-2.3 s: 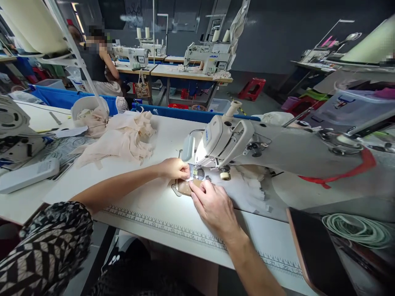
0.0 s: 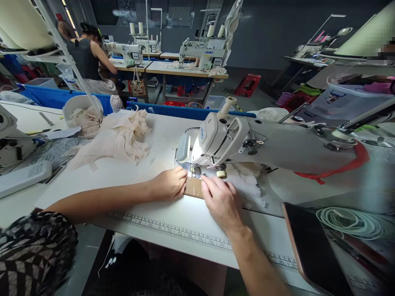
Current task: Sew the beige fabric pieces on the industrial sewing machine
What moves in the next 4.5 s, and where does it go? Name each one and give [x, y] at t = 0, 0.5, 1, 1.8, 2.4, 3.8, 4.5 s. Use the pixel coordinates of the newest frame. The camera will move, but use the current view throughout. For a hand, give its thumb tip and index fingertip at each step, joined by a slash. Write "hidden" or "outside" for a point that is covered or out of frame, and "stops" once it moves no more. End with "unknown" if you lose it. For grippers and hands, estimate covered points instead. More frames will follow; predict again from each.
sheer beige fabric piece: hidden hidden hidden hidden [155, 192] [127, 190] [127, 190]
sheer beige fabric piece: hidden hidden hidden hidden hidden [101, 138] [114, 171]
small white fabric piece: [194, 177] [196, 177] [199, 176] [199, 177] [181, 184] [187, 187] [186, 184]
left hand: [185, 185]/[184, 183] [188, 185]/[183, 182] [189, 185]/[183, 182] [186, 174]/[186, 174] [174, 179]/[171, 183] [101, 134]/[97, 134] [148, 169]/[144, 174]
right hand: [204, 181]/[198, 177] [207, 182]/[201, 179] [208, 166]/[209, 178] [212, 172]/[212, 182] [176, 184]/[181, 177] [206, 188]/[197, 183] [198, 199]/[184, 190]

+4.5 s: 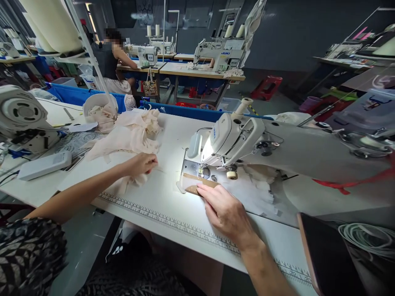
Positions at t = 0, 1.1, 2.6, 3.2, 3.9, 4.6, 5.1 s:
sheer beige fabric piece: [127, 164] [141, 164] [138, 165] [136, 165] [138, 166] [139, 166] [142, 166]
small white fabric piece: [194, 183] [195, 182] [199, 183] [199, 181] [205, 177] stops
left hand: [157, 165]/[153, 170] [185, 174]/[182, 177] [193, 176]/[191, 178] [191, 192]/[193, 187] [194, 186]/[194, 183] [194, 185]/[197, 181] [194, 181]/[197, 178]
right hand: [206, 199]/[192, 189] [202, 197]/[192, 184] [207, 192]/[195, 181] [206, 191]/[196, 181] [223, 188]/[210, 179] [219, 168]/[218, 180] [218, 170]/[216, 181]

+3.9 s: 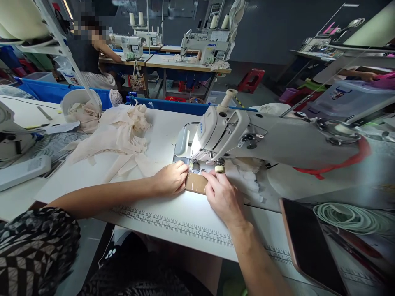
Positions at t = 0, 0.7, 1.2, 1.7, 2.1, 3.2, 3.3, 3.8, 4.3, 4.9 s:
sheer beige fabric piece: [147, 169] [147, 169] [147, 169] [161, 176] [132, 208] hidden hidden hidden hidden hidden
sheer beige fabric piece: [127, 166] [127, 166] [131, 165] [139, 167] [128, 191] hidden hidden hidden hidden hidden
small white fabric piece: [195, 172] [198, 171] [198, 171] [182, 175] [162, 203] hidden hidden hidden hidden hidden
left hand: [185, 181]/[185, 178] [185, 180]/[187, 176] [185, 176]/[187, 174] [171, 156]/[171, 157] [150, 179]/[145, 180] [118, 254]/[124, 249] [121, 294]/[137, 289] [225, 183]/[226, 175] [223, 180]/[222, 184] [157, 163]/[158, 161]
right hand: [212, 181]/[200, 173] [208, 162]/[208, 173] [207, 164]/[206, 175] [182, 182]/[177, 174] [144, 228]/[144, 214] [164, 263]/[156, 260] [195, 241]/[187, 238] [237, 182]/[234, 185] [239, 185]/[240, 187] [245, 182]/[246, 183]

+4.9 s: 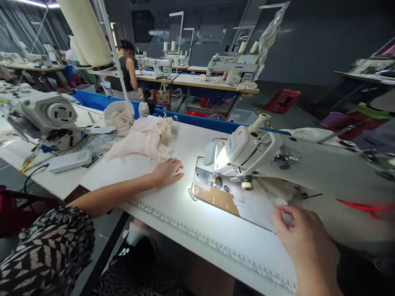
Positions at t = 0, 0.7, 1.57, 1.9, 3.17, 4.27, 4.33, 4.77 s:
small white fabric piece: [262, 206] [254, 203] [219, 194] [219, 194] [218, 190] stops
sheer beige fabric piece: [137, 144] [135, 147] [166, 168] [170, 174] hidden hidden hidden hidden
left hand: [178, 171]/[179, 170] [157, 154]/[155, 154] [205, 185]/[204, 187] [203, 185]/[202, 186] unknown
right hand: [275, 208]/[275, 210] [267, 204]/[264, 203] [211, 199]/[208, 197] [212, 199]/[207, 192] [212, 197]/[208, 194] [224, 194]/[217, 192] [226, 193]/[218, 191] [229, 181]/[228, 194]

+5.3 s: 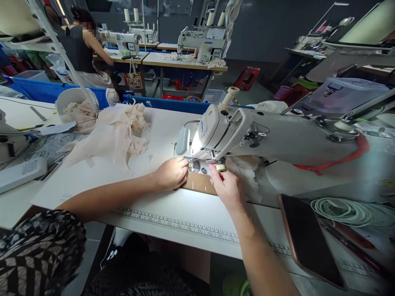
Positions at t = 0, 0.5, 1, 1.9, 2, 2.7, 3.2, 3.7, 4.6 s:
small white fabric piece: [199, 170] [183, 172] [191, 187] [187, 186] [186, 187] [186, 177] [191, 176] stops
sheer beige fabric piece: hidden [154, 178] [134, 195] [147, 175] stops
sheer beige fabric piece: hidden hidden [104, 146] [99, 143] [96, 161] [124, 165] stops
left hand: [187, 173]/[184, 173] [174, 166]/[172, 172] [155, 174]/[150, 178] [107, 147]/[109, 151] [113, 160]/[114, 165] [176, 171]/[177, 174] [180, 171]/[179, 174] [181, 171]/[180, 175] [181, 186]/[184, 184]

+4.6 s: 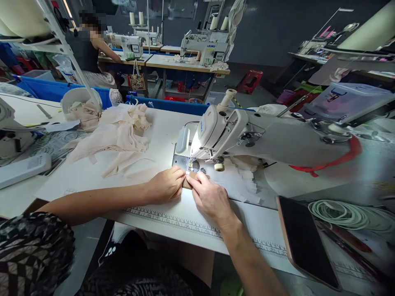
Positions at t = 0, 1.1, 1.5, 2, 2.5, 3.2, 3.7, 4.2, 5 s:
small white fabric piece: [189, 174] [195, 170] [197, 170] [198, 170] [180, 174] [145, 275] hidden hidden hidden
sheer beige fabric piece: [148, 177] [148, 177] [148, 177] [148, 177] [159, 173] [77, 260] hidden hidden hidden
sheer beige fabric piece: [125, 164] [124, 166] [125, 164] [125, 162] [132, 160] [53, 205] hidden hidden hidden
left hand: [181, 185]/[183, 183] [186, 179]/[183, 177] [185, 179]/[183, 177] [185, 176]/[183, 174] [170, 155]/[170, 155] [81, 238]/[75, 242] unknown
right hand: [194, 185]/[185, 177] [206, 175]/[199, 171] [208, 162]/[210, 177] [207, 162]/[210, 179] [188, 180]/[183, 172] [155, 255]/[153, 260] [162, 234]/[159, 240] [246, 186]/[242, 186] [245, 185]/[240, 184]

